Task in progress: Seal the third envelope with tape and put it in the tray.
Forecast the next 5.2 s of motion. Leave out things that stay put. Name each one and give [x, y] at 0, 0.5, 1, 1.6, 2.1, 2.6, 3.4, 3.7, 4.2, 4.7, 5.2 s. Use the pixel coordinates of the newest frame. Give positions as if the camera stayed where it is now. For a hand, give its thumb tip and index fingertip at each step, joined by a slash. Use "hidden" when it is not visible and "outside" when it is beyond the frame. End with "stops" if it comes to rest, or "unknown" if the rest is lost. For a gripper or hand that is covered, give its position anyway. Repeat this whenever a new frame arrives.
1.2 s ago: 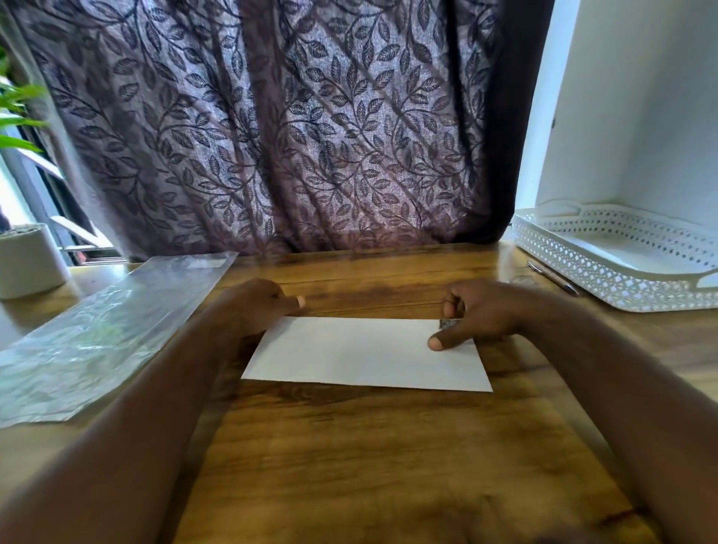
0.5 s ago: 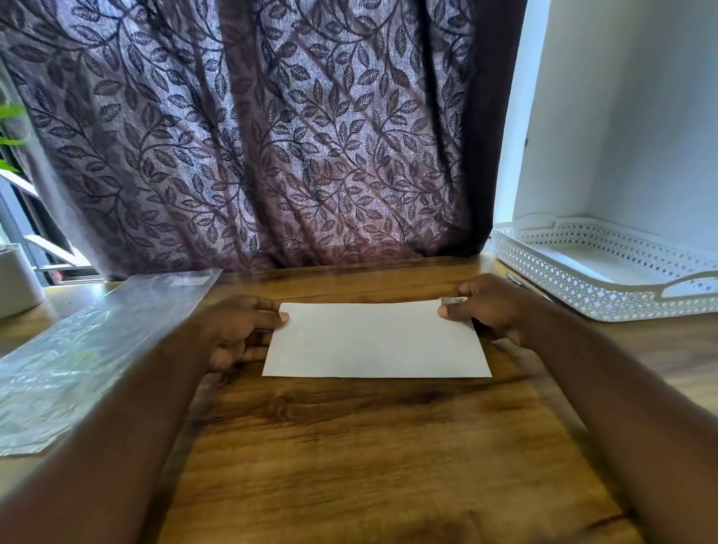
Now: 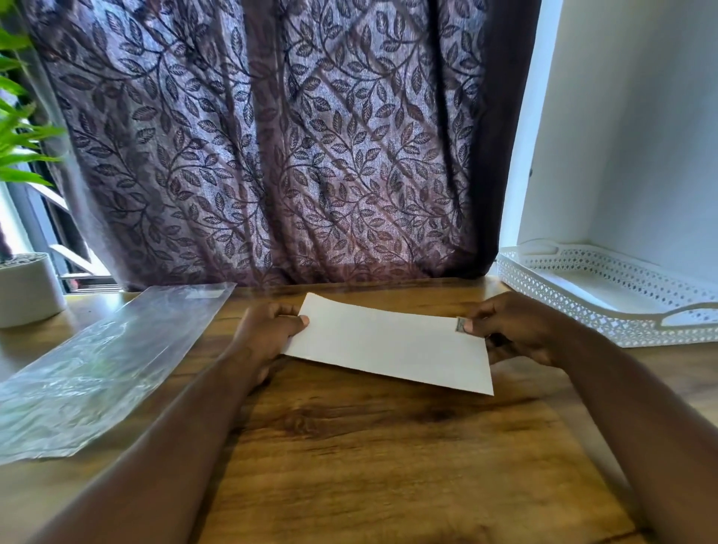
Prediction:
white envelope: [390, 344] [561, 257] [606, 273] [580, 289] stops
small tape roll: [510, 323] [510, 323] [510, 323] [510, 323] [510, 323] [510, 323] [486, 333] [488, 329] [508, 336] [637, 385] [636, 362]
dark metallic pen: [535, 311] [535, 311] [535, 311] [535, 311] [535, 311] [535, 311] [520, 322] [507, 312] [546, 382] [680, 391] [676, 386]
left hand: [309, 318]/[308, 318] [464, 297]/[467, 299] [591, 340]/[598, 343] [598, 345]/[604, 334] [531, 316]/[533, 306] [527, 335]/[507, 297] [505, 339]/[490, 326] [507, 334]/[496, 322] [529, 353]/[517, 329] [659, 406]/[645, 374] [664, 377]/[648, 353]
right hand: [467, 330]/[463, 333] [662, 293]/[661, 294] [674, 280]/[675, 270] [655, 289]/[645, 281] [599, 284]/[597, 290] [547, 343]/[540, 325] [546, 327]/[543, 325] [516, 317]/[523, 313] [539, 354]/[548, 348] outside/[699, 374] [715, 380]/[710, 374]

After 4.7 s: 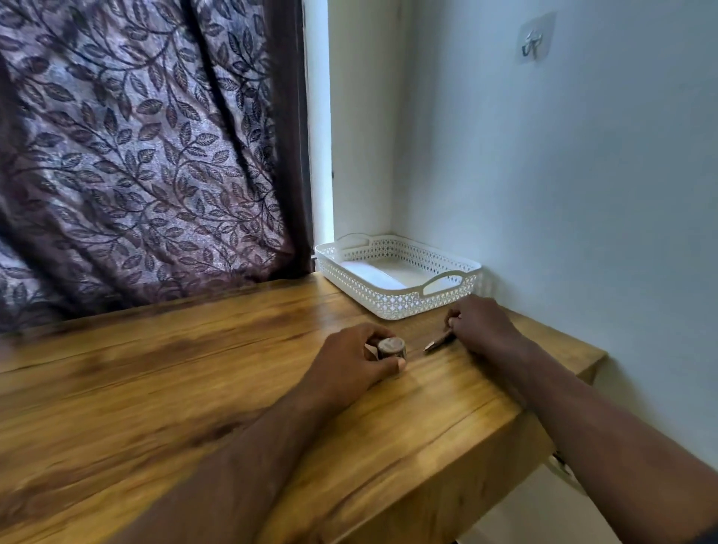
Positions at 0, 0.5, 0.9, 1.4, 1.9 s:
small tape roll: [392, 349] [396, 329] stops
dark metallic pen: [440, 342] [439, 339] [426, 314] stops
left hand: [405, 362]/[398, 338] [413, 337]/[405, 319] [416, 355]/[411, 323] [410, 347]/[404, 318] [411, 347]/[407, 317]
right hand: [455, 321]/[446, 327] [456, 329]/[451, 325] [450, 311]/[450, 310] [448, 306]/[448, 304] [445, 307]/[449, 310]

